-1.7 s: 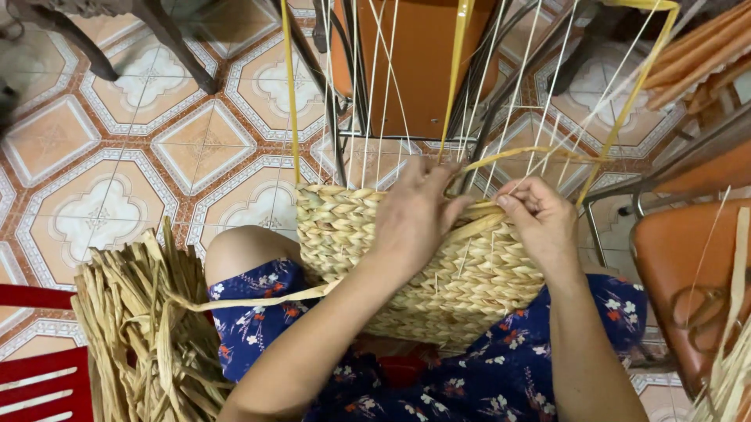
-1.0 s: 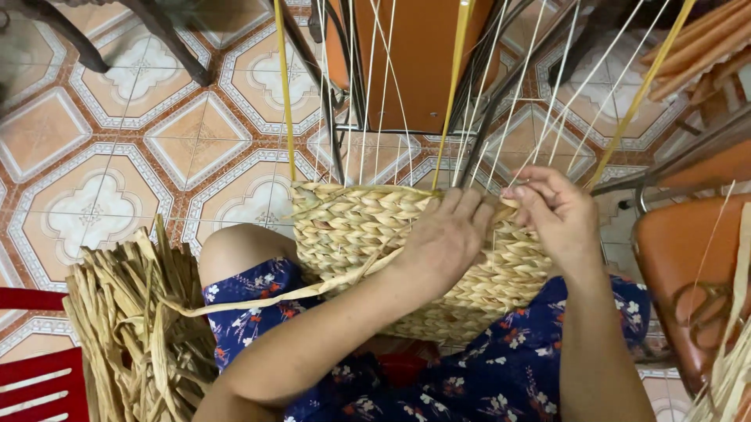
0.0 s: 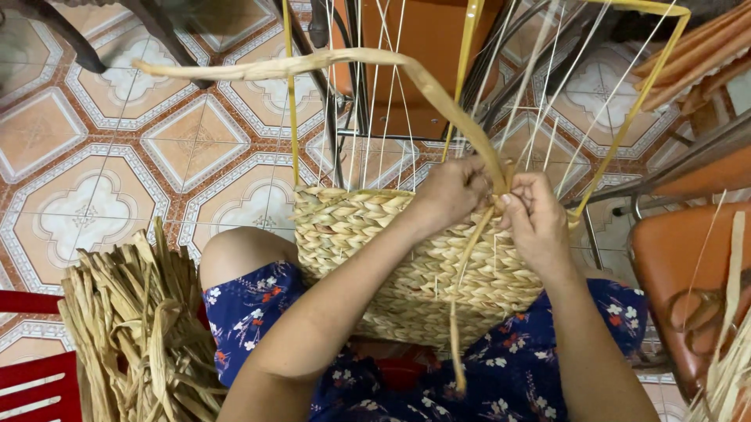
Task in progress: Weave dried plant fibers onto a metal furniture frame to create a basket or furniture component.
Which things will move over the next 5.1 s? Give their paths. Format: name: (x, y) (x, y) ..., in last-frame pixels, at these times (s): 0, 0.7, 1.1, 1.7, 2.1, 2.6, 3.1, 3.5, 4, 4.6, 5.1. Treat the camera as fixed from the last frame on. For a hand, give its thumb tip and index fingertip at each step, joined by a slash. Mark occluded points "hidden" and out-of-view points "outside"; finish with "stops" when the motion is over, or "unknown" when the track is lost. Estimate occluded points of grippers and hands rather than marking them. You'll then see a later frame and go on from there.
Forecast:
long wide dried fiber strand: (364, 55) (289, 193) (324, 246) (282, 244) (304, 256) (310, 278) (322, 280) (298, 164) (349, 95) (376, 71) (321, 216)
thin split dried fiber strand: (455, 293) (451, 288) (441, 310) (455, 192) (425, 150) (384, 170) (390, 169) (346, 149) (367, 165) (430, 262) (435, 270)
left hand: (494, 178)/(495, 176) (441, 208)/(440, 187) (462, 238)/(456, 211) (462, 219)/(443, 198) (477, 194)/(478, 190) (447, 200)/(438, 191) (454, 234)/(460, 185) (447, 195)/(436, 186) (438, 208)/(443, 183) (459, 181)/(456, 187) (466, 212)/(467, 181)
right hand: (508, 193)/(509, 187) (488, 197)/(484, 191) (499, 191)/(496, 178) (473, 198)/(470, 195) (495, 190)/(495, 189) (480, 199)/(471, 194) (503, 186)/(496, 178) (458, 202)/(460, 191) (475, 184)/(476, 180) (482, 184)/(484, 175) (463, 197)/(459, 193)

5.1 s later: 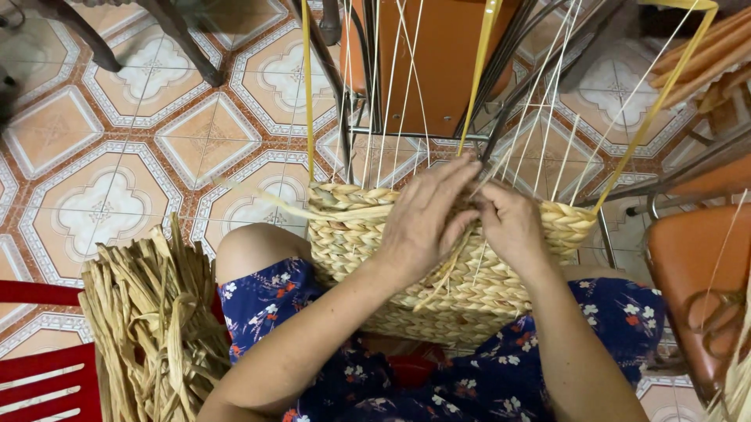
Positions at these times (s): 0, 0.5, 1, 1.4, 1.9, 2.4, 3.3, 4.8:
long wide dried fiber strand: (334, 216) (342, 188) (295, 172) (334, 241) (333, 239) (382, 237) (392, 84) (304, 191)
thin split dried fiber strand: (446, 272) (444, 225) (442, 173) (485, 101) (465, 116) hidden hidden hidden
left hand: (479, 214)/(481, 184) (458, 252)/(457, 188) (421, 189)/(424, 174) (440, 202)/(440, 195) (448, 160)/(444, 140) (380, 216)/(373, 228) (427, 186)/(423, 188) (393, 204)/(393, 188)
right hand: (474, 201)/(469, 197) (489, 182)/(483, 175) (455, 190)/(456, 185) (474, 178)/(476, 173) (458, 185)/(448, 190) (521, 183)/(513, 169) (452, 181)/(451, 178) (415, 199)/(412, 184)

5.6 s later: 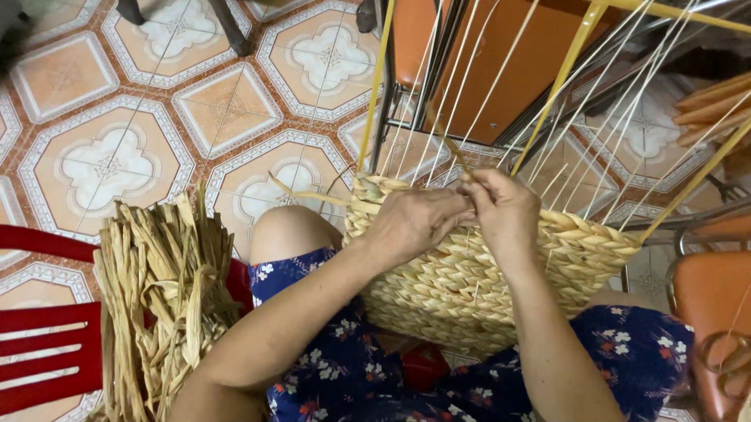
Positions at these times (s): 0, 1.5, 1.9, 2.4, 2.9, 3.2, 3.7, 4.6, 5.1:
woven basket on yellow metal frame: (479, 256) (480, 259) (479, 256) (478, 253) (479, 254) (480, 258) (461, 255) (476, 259) (476, 259)
long wide dried fiber strand: (340, 202) (337, 221) (336, 215) (335, 219) (334, 215) (336, 217) (371, 223) stops
bundle of thin pale sticks: hidden outside outside outside outside outside (545, 136) (534, 140) (523, 151)
left hand: (470, 209)/(463, 209) (422, 196)/(425, 189) (420, 197)/(427, 188) (417, 197)/(424, 189) (416, 197)/(425, 188) (421, 197)/(428, 189) (471, 255)/(488, 229) (463, 238)/(477, 217) (454, 233)/(468, 221)
right hand: (476, 182)/(468, 177) (730, 321)/(741, 330) outside outside outside outside (518, 284)/(505, 271) (657, 159)/(655, 140) (660, 62)/(648, 60)

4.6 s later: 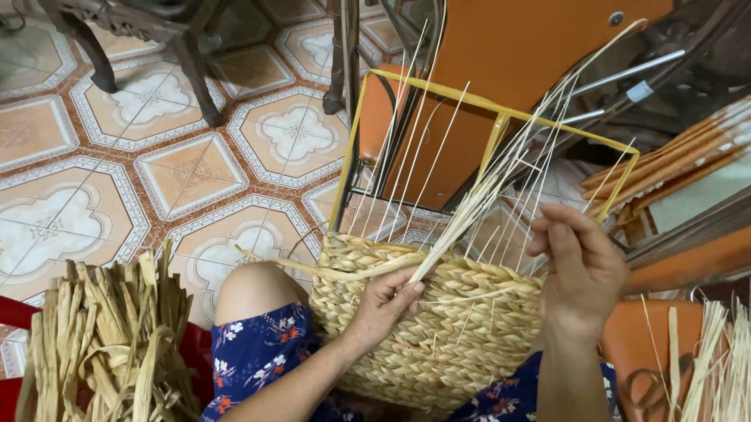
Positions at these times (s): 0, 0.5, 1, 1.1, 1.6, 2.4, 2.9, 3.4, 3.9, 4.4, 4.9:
bundle of thin pale sticks: (475, 205) (469, 214) (439, 209) (419, 193) (425, 186) outside (741, 377) (741, 377) hidden hidden hidden
pair of thin pale sticks: hidden (533, 170) (620, 187) (629, 203) (668, 298) outside outside (530, 247) (456, 235) (457, 201) (475, 219)
left hand: (422, 288)/(432, 269) (413, 284)/(425, 273) (395, 270)/(408, 268) (388, 266)/(403, 264) (406, 260)/(426, 268) (482, 325)/(493, 314) (536, 332)/(549, 305) (500, 293)/(524, 299) (464, 236)/(491, 229) (448, 236)/(469, 229) (451, 267)/(468, 262)
right hand: (562, 223)/(558, 208) (554, 156)/(547, 154) outside/(747, 159) outside (692, 193)/(663, 182) outside outside/(739, 257) (610, 189)/(588, 172) (459, 318)/(452, 314) (431, 328)/(424, 325) (427, 323)/(421, 318)

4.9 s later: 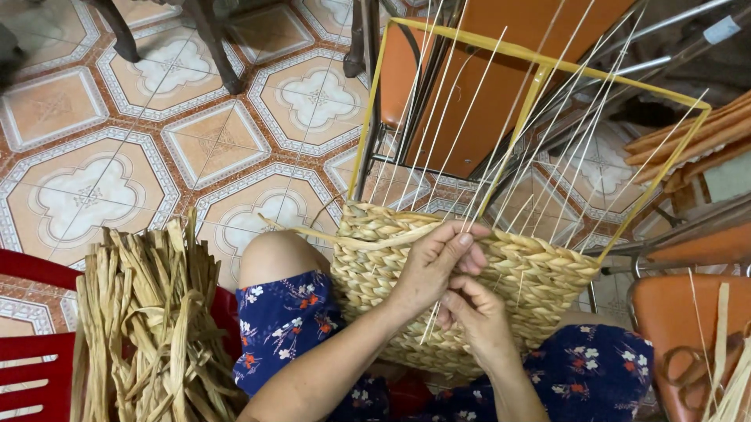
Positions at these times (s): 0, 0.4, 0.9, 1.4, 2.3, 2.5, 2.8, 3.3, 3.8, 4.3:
long wide dried fiber strand: (358, 244) (341, 235) (352, 263) (338, 247) (282, 182) (347, 131) (367, 123) (336, 322) (339, 206) (358, 336)
pair of thin pale sticks: (487, 182) (628, 204) (503, 144) (493, 136) (463, 138) stops
left hand: (468, 238)/(486, 233) (426, 232)/(419, 215) (444, 263)/(433, 258) (423, 233)/(428, 211) (387, 200)/(380, 181) (411, 218)/(401, 208) (395, 221)/(403, 203) (410, 219)/(406, 208) (401, 218)/(401, 214) (416, 223)/(409, 211)
right hand: (444, 295)/(438, 291) (588, 211)/(582, 212) (476, 186)/(471, 188) (461, 194)/(458, 197) (423, 220)/(429, 219) (434, 214)/(436, 215) (439, 215)/(440, 211) (435, 248)/(427, 245) (431, 225)/(434, 220) (446, 242)/(435, 240)

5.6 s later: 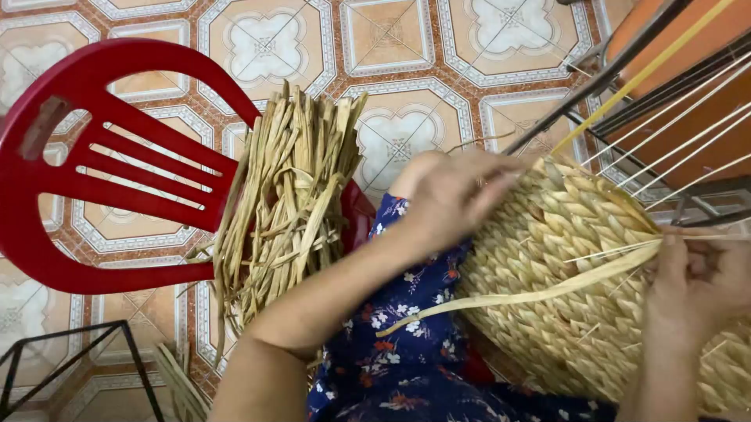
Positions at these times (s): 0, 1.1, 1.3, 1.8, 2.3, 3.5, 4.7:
woven basket on yellow metal frame: (598, 275) (623, 306) (629, 307) (636, 307) (636, 303) (625, 298) (630, 297)
long wide dried fiber strand: (522, 297) (499, 305) (498, 310) (505, 310) (500, 306) outside (512, 126)
pair of thin pale sticks: (704, 237) outside outside outside outside outside outside
long narrow dried fiber strand: hidden (357, 33) (454, 192) (474, 163) (480, 171) (466, 165) (516, 149)
left hand: (506, 183)/(514, 168) (364, 61)/(383, 56) (670, 244)/(675, 236) (651, 240)/(650, 228) (644, 286)/(624, 233) (665, 214)/(657, 210) (624, 202)/(628, 184)
right hand: (676, 235)/(690, 233) (676, 242)/(677, 242) (676, 249)/(679, 250) (670, 262)/(678, 267) (680, 225)/(679, 233) (672, 227)/(673, 216) (620, 223)/(618, 220)

